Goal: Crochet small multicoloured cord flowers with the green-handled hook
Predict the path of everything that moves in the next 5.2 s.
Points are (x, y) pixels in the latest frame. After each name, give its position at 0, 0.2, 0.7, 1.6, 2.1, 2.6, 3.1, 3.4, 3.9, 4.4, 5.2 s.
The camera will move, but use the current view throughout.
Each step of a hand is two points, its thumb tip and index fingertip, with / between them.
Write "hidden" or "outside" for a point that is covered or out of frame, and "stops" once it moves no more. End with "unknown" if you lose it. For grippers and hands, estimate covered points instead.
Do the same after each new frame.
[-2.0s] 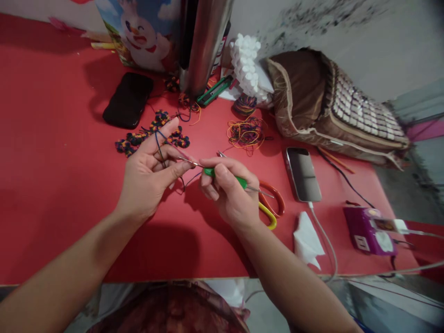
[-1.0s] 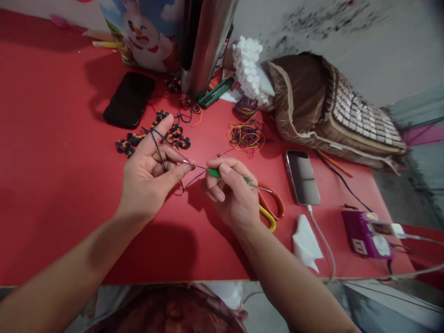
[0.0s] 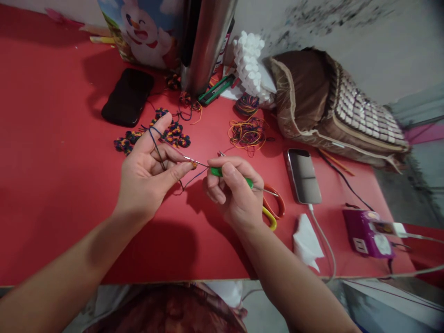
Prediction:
left hand: (198, 160)/(180, 119) (200, 158)/(177, 114) (195, 159)/(178, 122) (194, 157)/(182, 124) (187, 160)/(180, 121) stops

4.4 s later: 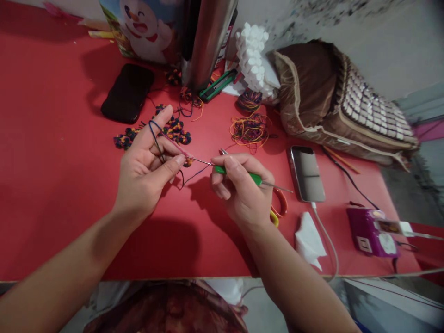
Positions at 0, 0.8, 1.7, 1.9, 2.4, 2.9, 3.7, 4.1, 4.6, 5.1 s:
green-handled crochet hook: (237, 175) (237, 175) (237, 171) (238, 173) (234, 177) (240, 173) (246, 180) (233, 194) (217, 200) (218, 194)
small multicoloured cord flower in progress: (188, 162) (189, 164) (190, 160) (190, 160) (195, 162) (199, 170) (196, 169) (193, 167) (192, 163) (189, 162)
left hand: (189, 155)/(182, 113) (190, 156)/(185, 117) (190, 156)/(179, 115) (188, 157)/(178, 114) (196, 163)/(176, 109) (201, 172)/(187, 110) (199, 170)/(188, 116) (197, 167)/(186, 120) (195, 162)/(179, 119) (193, 161)/(186, 101)
right hand: (224, 155)/(215, 162) (222, 156)/(212, 162) (225, 152)/(217, 159) (226, 152)/(217, 159) (215, 165)/(212, 158) (222, 162)/(219, 166) (223, 165)/(218, 170) (211, 180)/(197, 185) (197, 184)/(179, 175) (198, 182)/(187, 172)

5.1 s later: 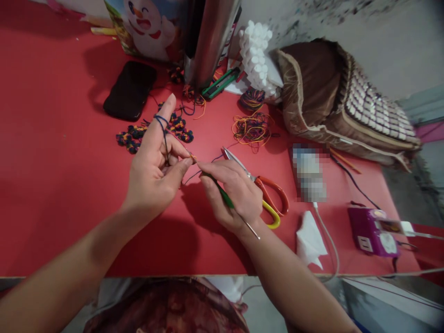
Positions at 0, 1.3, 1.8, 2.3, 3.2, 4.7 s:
green-handled crochet hook: (221, 191) (221, 188) (236, 189) (226, 188) (220, 193) (217, 191)
small multicoloured cord flower in progress: (192, 159) (202, 168) (208, 169) (205, 166) (197, 156) (192, 155)
left hand: (196, 159)/(190, 98) (216, 171)/(202, 103) (203, 154)/(193, 157) (214, 166)/(200, 143) (205, 159)/(191, 139) (194, 154)/(188, 128)
right hand: (201, 180)/(190, 169) (198, 176)/(195, 156) (211, 171)/(202, 161) (209, 172)/(195, 150) (198, 179)/(194, 169) (196, 181)/(193, 166)

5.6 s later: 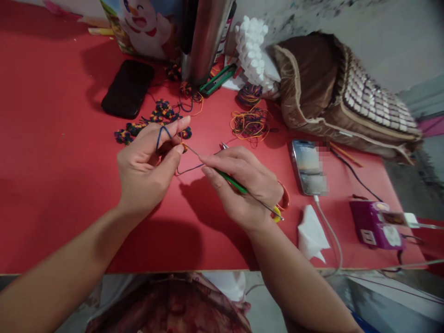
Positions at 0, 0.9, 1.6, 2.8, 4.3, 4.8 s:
green-handled crochet hook: (231, 180) (241, 169) (240, 168) (242, 177) (251, 176) (222, 211)
small multicoloured cord flower in progress: (183, 148) (183, 158) (181, 159) (183, 160) (189, 166) (187, 163)
left hand: (191, 145)/(192, 118) (188, 153)/(197, 132) (186, 152)/(191, 129) (183, 159)/(196, 131) (191, 165)/(219, 139) (190, 162)/(202, 135)
right hand: (202, 169)/(192, 162) (209, 166)/(209, 159) (211, 166)/(208, 156) (211, 170)/(206, 167) (219, 165)/(215, 168) (206, 187)/(190, 184)

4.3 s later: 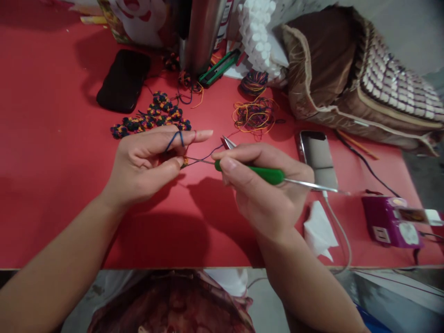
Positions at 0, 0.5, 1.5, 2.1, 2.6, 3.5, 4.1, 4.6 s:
green-handled crochet hook: (251, 171) (220, 209) (245, 179) (240, 157) (234, 157) (208, 150) stops
small multicoloured cord flower in progress: (185, 162) (184, 159) (185, 162) (187, 168) (194, 161) (191, 149) stops
left hand: (188, 161)/(215, 131) (187, 158)/(198, 128) (189, 160)/(221, 146) (193, 168)/(206, 138) (204, 158)/(192, 134) (199, 154)/(182, 133) (197, 144)/(182, 143) (200, 146)/(178, 141)
right hand: (217, 160)/(213, 164) (203, 184)/(186, 181) (215, 167)/(209, 170) (219, 149)/(218, 152) (215, 143)/(211, 150) (203, 142)/(202, 141) stops

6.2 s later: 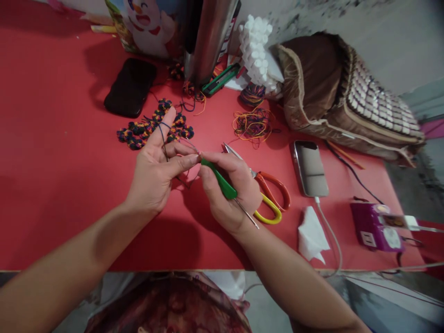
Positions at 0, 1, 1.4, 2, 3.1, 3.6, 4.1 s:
green-handled crochet hook: (219, 179) (205, 157) (208, 167) (225, 177) (234, 165) stops
small multicoloured cord flower in progress: (199, 159) (181, 140) (187, 149) (203, 157) (190, 149) (190, 149) (188, 145)
left hand: (208, 158)/(186, 109) (184, 136)/(167, 91) (191, 143)/(184, 118) (210, 154)/(196, 122) (197, 145)/(181, 116) (194, 142)/(179, 113) (193, 141)/(178, 111)
right hand: (201, 165)/(192, 158) (167, 180)/(184, 189) (170, 191)/(182, 186) (207, 169)/(205, 153) (220, 148)/(214, 151) (223, 144)/(217, 149) (226, 147)/(219, 149)

